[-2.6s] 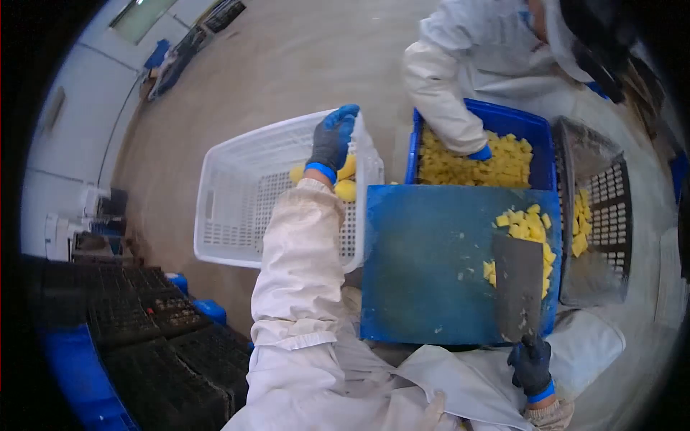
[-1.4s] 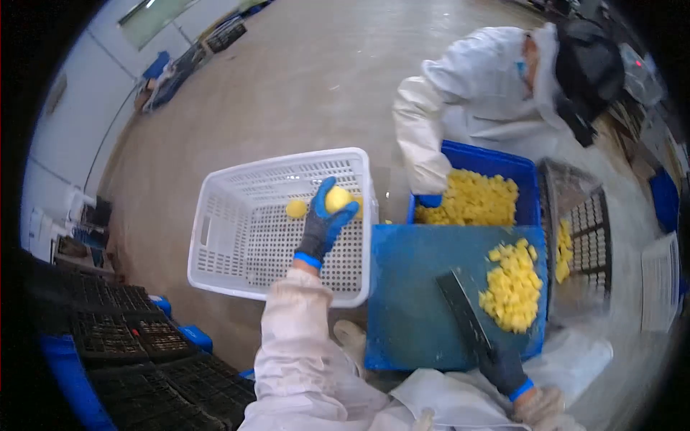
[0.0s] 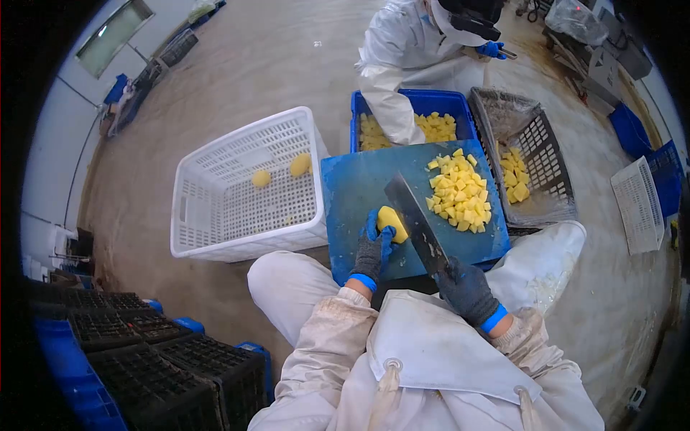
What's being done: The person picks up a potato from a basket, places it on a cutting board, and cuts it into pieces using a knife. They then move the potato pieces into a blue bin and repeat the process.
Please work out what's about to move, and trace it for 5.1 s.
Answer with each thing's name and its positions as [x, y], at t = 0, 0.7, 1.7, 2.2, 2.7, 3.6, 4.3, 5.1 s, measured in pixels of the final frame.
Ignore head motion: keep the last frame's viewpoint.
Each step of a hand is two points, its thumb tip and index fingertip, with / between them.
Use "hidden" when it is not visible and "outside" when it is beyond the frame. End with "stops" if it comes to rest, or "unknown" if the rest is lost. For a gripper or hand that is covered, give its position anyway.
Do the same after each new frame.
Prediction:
cleaver knife: [416, 224] [411, 226] [410, 217] [401, 210] [389, 209] [421, 214] [402, 234] [390, 234]
left hand: [391, 228]/[376, 212] [391, 229]/[373, 210] [390, 229]/[376, 214] [389, 229]/[376, 215] [391, 233]/[378, 219] [390, 240]/[371, 217] [382, 243]/[366, 223] [376, 242]/[366, 227]
right hand: [437, 274]/[442, 271] [436, 272]/[440, 268] [436, 264]/[442, 258] [429, 254]/[436, 250] [413, 250]/[417, 249] [443, 257]/[446, 256] [425, 274]/[432, 269] [413, 274]/[422, 269]

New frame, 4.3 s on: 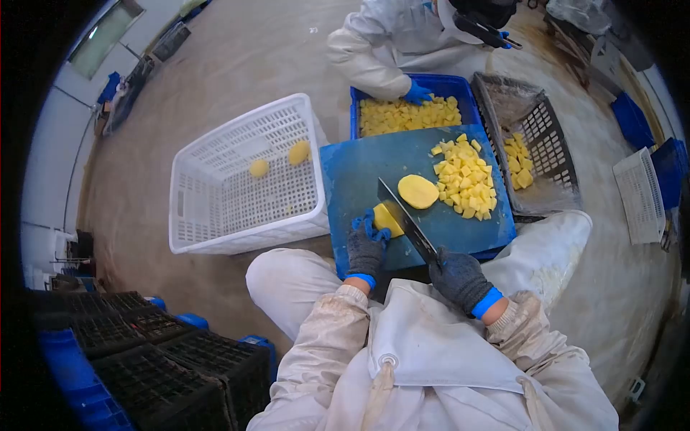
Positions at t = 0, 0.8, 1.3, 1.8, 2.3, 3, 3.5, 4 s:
cleaver knife: [408, 223] [395, 224] [428, 204] [456, 212] [430, 213] [403, 209] [399, 209] [395, 216]
peeled potato: [387, 221] [387, 220] [391, 219] [394, 224] [382, 206] [379, 208] stops
left hand: [386, 232]/[369, 211] [380, 231]/[369, 216] [377, 223]/[381, 189] [381, 228]/[402, 208] [387, 219]/[372, 191] [380, 225]/[362, 203] [379, 224]/[362, 202] [376, 228]/[360, 208]
right hand: [432, 264]/[439, 259] [420, 264]/[429, 259] [453, 260]/[455, 248] [475, 268]/[476, 259] [458, 260]/[460, 253] [433, 250]/[437, 238] [431, 248]/[434, 240] [429, 256]/[433, 247]

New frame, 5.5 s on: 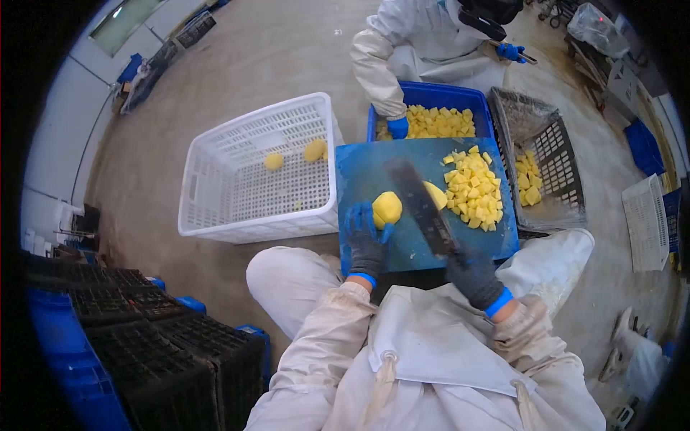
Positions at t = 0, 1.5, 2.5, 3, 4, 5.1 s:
cleaver knife: [420, 208] [468, 195] [418, 222] [419, 219] [409, 226] [448, 216]
peeled potato: [386, 209] [382, 213] [394, 218] [394, 217] [394, 218] [401, 211]
left hand: [394, 230]/[382, 213] [385, 216]/[370, 206] [389, 229]/[376, 216] [390, 229]/[379, 219] [387, 232]/[377, 223] [405, 227]/[396, 194]
right hand: [446, 258]/[446, 249] [485, 252]/[481, 240] [450, 257]/[454, 250] [456, 250]/[458, 246] [449, 256]/[453, 254] [466, 260]/[468, 258]

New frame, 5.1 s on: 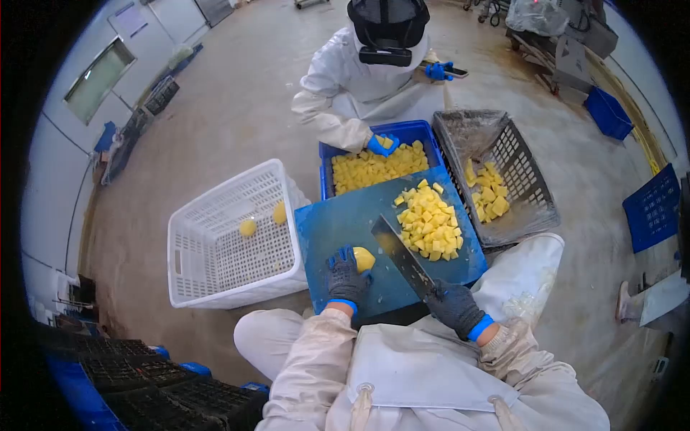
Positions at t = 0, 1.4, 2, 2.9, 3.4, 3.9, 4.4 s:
cleaver knife: [402, 258] [376, 258] [363, 249] [360, 269] stops
left hand: [368, 274]/[353, 245] [354, 269]/[340, 254] stops
right hand: [427, 295]/[430, 291] [407, 290]/[413, 287] [393, 289]/[398, 281] [392, 311]/[397, 302] stops

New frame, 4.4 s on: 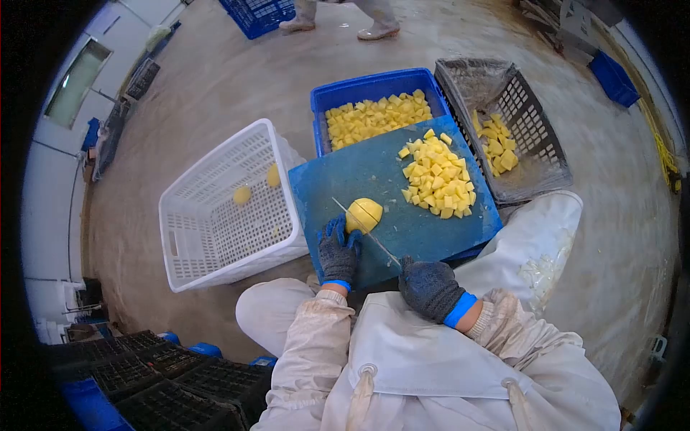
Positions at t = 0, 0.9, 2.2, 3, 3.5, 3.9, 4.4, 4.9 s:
cleaver knife: [368, 233] [371, 233] [369, 232] [367, 233] [358, 224] [412, 187] [452, 161] [454, 154]
peeled potato: [363, 215] [362, 216] [363, 216] [363, 216] [363, 216] [366, 215] [367, 165] [343, 104]
left hand: [356, 235]/[342, 218] [355, 235]/[341, 217] [355, 235]/[341, 219] [355, 236]/[342, 218] [354, 234]/[341, 218] [388, 227]/[359, 193] [379, 172]/[369, 151] [329, 91]/[344, 90]
right hand: [404, 277]/[409, 267] [404, 277]/[410, 265] [406, 278]/[409, 269] [407, 280]/[409, 268] [393, 267]/[395, 259] [443, 243]/[445, 233] [476, 209]/[471, 192] [477, 205]/[467, 188]

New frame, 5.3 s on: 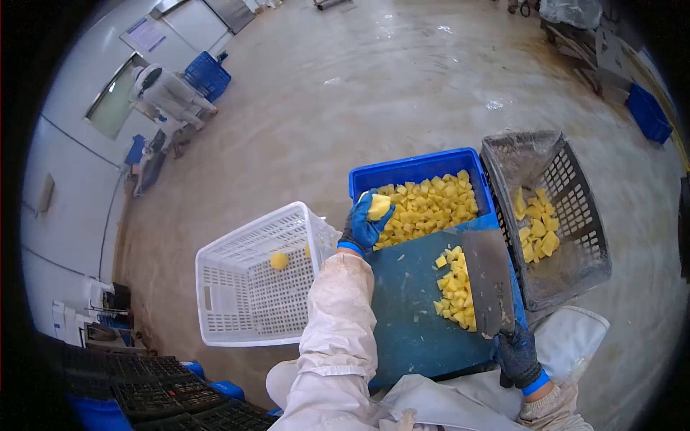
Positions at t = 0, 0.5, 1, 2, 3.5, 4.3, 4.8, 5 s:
cleaver knife: [488, 282] [487, 283] [483, 285] [483, 286] [429, 330] [429, 318] [416, 341] [400, 347]
long peeled potato: [307, 251] [307, 251] [307, 251] [307, 251] [314, 244] [328, 303] [386, 341] [384, 341]
left hand: [368, 198]/[373, 192] [370, 201]/[381, 194] [372, 207]/[380, 195] [335, 192]/[347, 181] [320, 248]/[309, 239] [329, 303]/[327, 287] [383, 332]/[373, 314] [380, 332]/[371, 314]
right hand: [499, 337]/[495, 326] [498, 340]/[495, 325] [496, 338]/[492, 328] [498, 341]/[499, 313] [446, 358]/[449, 354] [444, 360]/[449, 350] [433, 386]/[441, 378] [423, 389]/[432, 382]

